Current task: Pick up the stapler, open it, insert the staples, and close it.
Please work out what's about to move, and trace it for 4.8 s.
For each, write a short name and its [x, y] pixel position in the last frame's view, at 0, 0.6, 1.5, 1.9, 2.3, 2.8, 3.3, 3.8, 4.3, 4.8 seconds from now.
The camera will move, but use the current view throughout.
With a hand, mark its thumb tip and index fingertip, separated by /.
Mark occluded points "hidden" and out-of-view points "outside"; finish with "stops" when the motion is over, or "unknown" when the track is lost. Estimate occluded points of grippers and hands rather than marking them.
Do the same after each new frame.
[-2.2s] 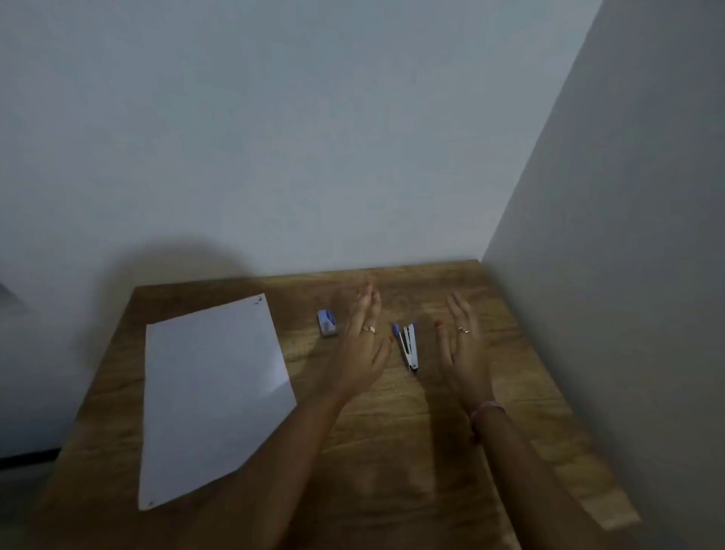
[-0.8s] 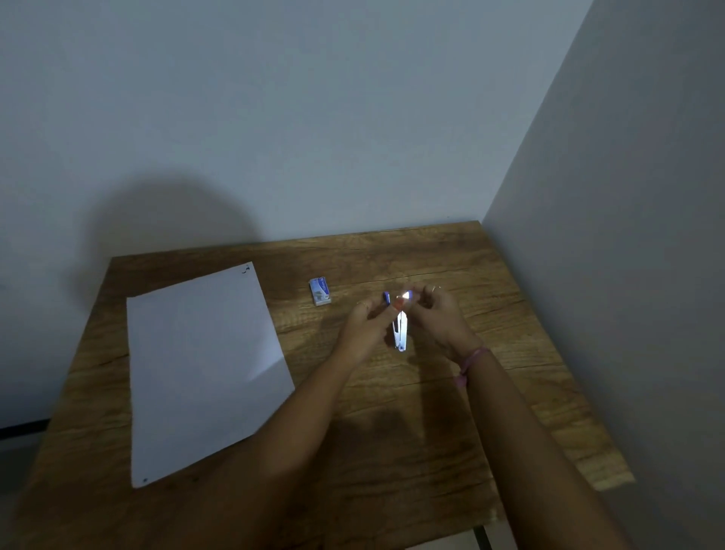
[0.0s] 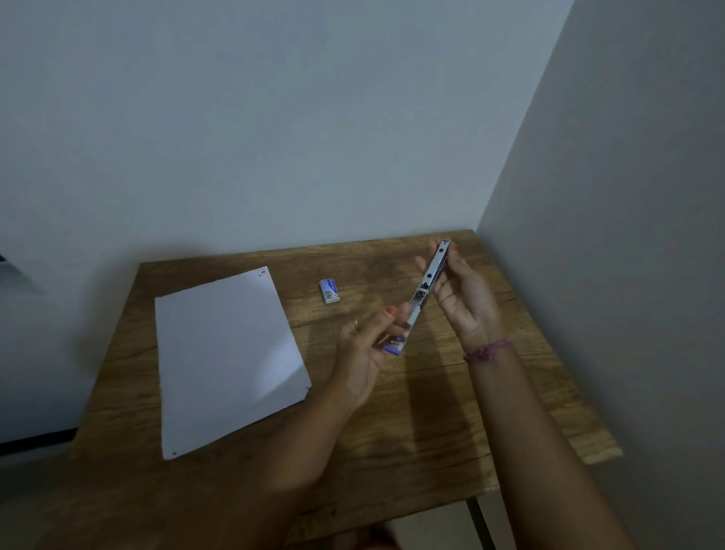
silver stapler with blue tips: [419, 297] [409, 310] [410, 313] [400, 293] [399, 270] [401, 299] [391, 303] [392, 311] [383, 317] [371, 314]
left hand: [397, 314]/[402, 327] [409, 271]/[430, 283] [399, 265]/[411, 260] [389, 247]/[400, 244] [318, 247]/[361, 248] [404, 277]/[425, 281] [396, 281]/[414, 283] [402, 288]/[413, 292] [389, 298]/[398, 302] [372, 285]/[389, 284]
right hand: [442, 252]/[436, 244] [419, 247]/[405, 237] [395, 268]/[406, 269] [394, 255]/[405, 257] [436, 238]/[440, 230] [428, 249]/[422, 240] [422, 254]/[415, 246] [414, 268]/[413, 264] [399, 290]/[399, 286] [376, 292]/[376, 275]

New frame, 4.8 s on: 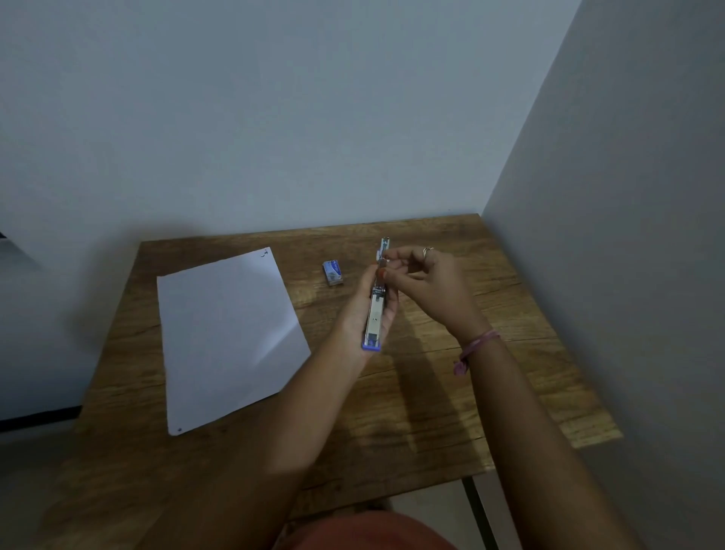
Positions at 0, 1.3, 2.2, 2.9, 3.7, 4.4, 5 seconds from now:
left hand: [378, 265]/[395, 266] [391, 262]/[401, 265] [379, 278]/[384, 281] [368, 275]/[388, 272] [368, 307]/[368, 289] [372, 305]/[369, 280] [369, 299]/[368, 273]
right hand: [383, 273]/[383, 256] [388, 264]/[384, 261] [383, 287]/[376, 287] [405, 303]/[386, 282] [441, 302]/[434, 272] [432, 313]/[427, 263] [431, 311]/[420, 255]

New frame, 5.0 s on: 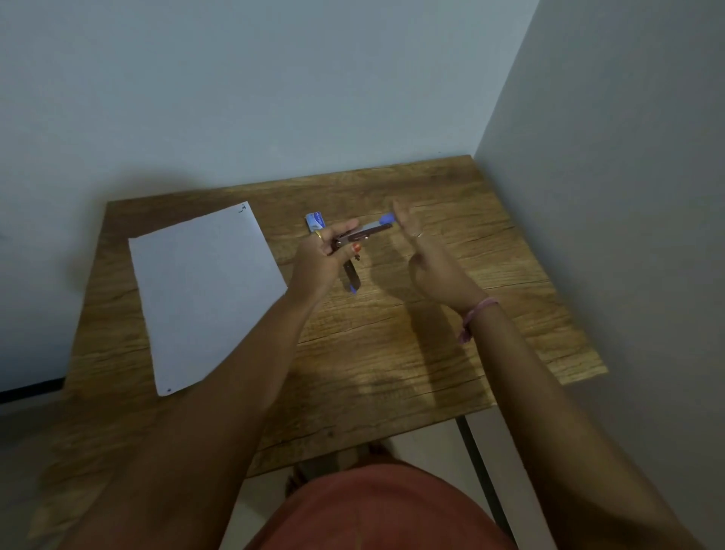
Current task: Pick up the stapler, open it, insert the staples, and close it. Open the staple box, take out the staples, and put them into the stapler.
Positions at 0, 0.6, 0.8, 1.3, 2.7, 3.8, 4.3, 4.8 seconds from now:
silver stapler with blue tips: [351, 239] [347, 236] [346, 238] [351, 238] [351, 234] [402, 229] [412, 228] [413, 230]
left hand: [354, 249]/[352, 222] [351, 245]/[352, 222] [349, 247]/[349, 225] [355, 248]/[356, 224] [354, 243]/[355, 246] [327, 233]/[327, 233] [314, 234]/[317, 227] [313, 234]/[311, 225]
right hand: [420, 259]/[406, 199] [420, 243]/[423, 171] [431, 232]/[408, 159] [404, 243]/[382, 200] [406, 245]/[394, 199] [439, 231]/[449, 234] [428, 246]/[438, 240] [425, 253]/[433, 249]

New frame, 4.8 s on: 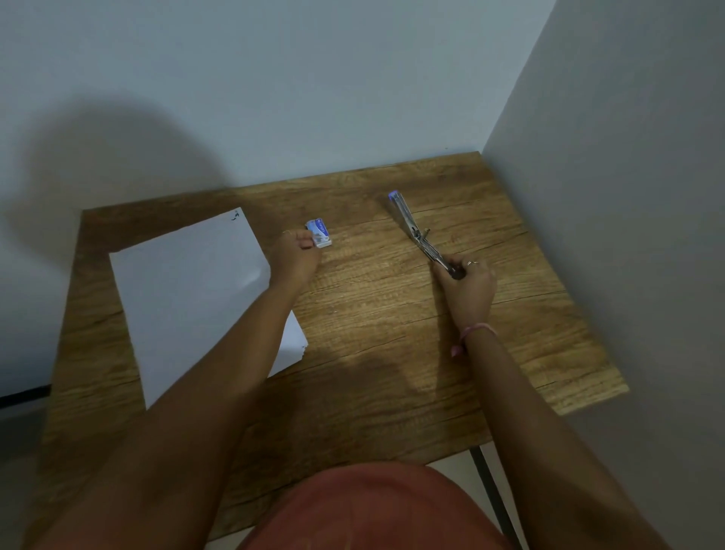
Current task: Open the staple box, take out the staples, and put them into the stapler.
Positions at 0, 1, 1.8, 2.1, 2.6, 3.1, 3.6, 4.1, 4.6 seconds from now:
small blue and white staple box: [318, 232] [348, 256] [386, 304] [393, 312] [396, 313] [382, 328] [388, 323] [398, 312] [396, 310]
left hand: [314, 245]/[312, 234] [363, 266]/[342, 252] [391, 307]/[378, 273] [384, 322]/[370, 294] [377, 331]/[373, 311] stops
right hand: [436, 264]/[444, 259] [413, 267]/[419, 255] [385, 304]/[390, 299] [404, 302]/[408, 309] [411, 300]/[412, 307] [379, 311]/[387, 306] [395, 302]/[401, 300] [433, 297]/[432, 301] [421, 297]/[412, 290]

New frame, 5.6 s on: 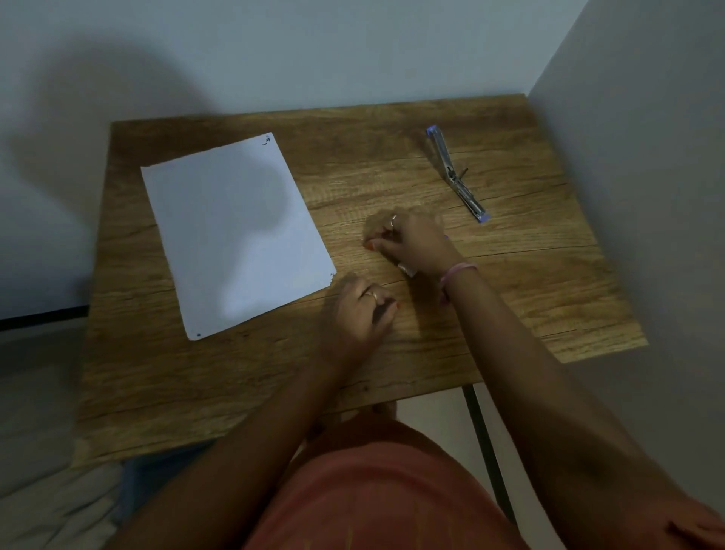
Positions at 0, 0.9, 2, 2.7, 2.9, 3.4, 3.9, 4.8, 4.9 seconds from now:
silver stapler with blue tips: [454, 178] [454, 178] [454, 178] [454, 178] [454, 178] [454, 178] [455, 177] [450, 107] [444, 104]
small blue and white staple box: [404, 266] [414, 262] [423, 256] [391, 227] [372, 205] stops
short strip of staples: [451, 279] [451, 279] [451, 279] [451, 279] hidden hidden hidden [464, 127] [454, 128]
left hand: [394, 300]/[390, 295] [402, 292]/[393, 283] [410, 268]/[403, 255] [392, 240]/[377, 236] [375, 217]/[357, 218] [446, 169]/[423, 149] [467, 174]/[457, 161] [457, 114]/[472, 84] [451, 108]/[469, 74]
right hand: [371, 241]/[374, 236] [420, 248]/[422, 248] [439, 253]/[436, 246] [453, 273]/[452, 263] [448, 282]/[448, 270] [482, 238]/[486, 230] [499, 216]/[498, 207] [475, 135]/[473, 125] [467, 136]/[467, 125]

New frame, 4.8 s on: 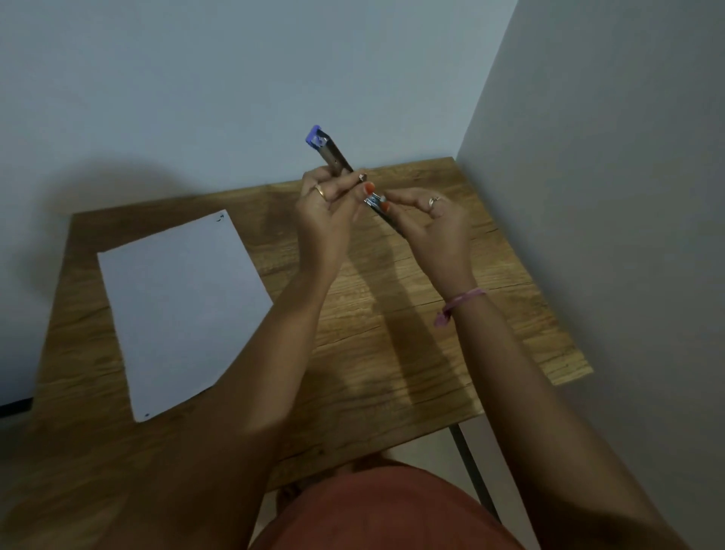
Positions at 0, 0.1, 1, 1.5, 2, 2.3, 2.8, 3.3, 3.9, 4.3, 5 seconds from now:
silver stapler with blue tips: [358, 185] [349, 184] [316, 210] [308, 208] [315, 210] [315, 212] [303, 201] [299, 199] [298, 199] [299, 202] [334, 243]
short strip of staples: [376, 198] [366, 200] [330, 222] [321, 224] [322, 223] [323, 223] [324, 222] [324, 220] hidden hidden hidden
left hand: [368, 188]/[370, 167] [360, 185]/[361, 162] [328, 205]/[320, 196] [319, 207]/[311, 198] [320, 214]/[321, 206] [319, 218]/[314, 210] [311, 210]/[300, 199] [305, 205]/[297, 194] [313, 214]/[298, 184] [294, 211]/[288, 180] [324, 260]/[326, 230]
right hand: [386, 204]/[385, 196] [378, 206]/[378, 196] [337, 220]/[337, 212] [323, 220]/[324, 213] [325, 226]/[326, 221] [323, 230]/[325, 226] [370, 237]/[338, 230] [389, 240]/[340, 226] [375, 251]/[353, 214] [345, 264]/[344, 221] [355, 235]/[353, 218]

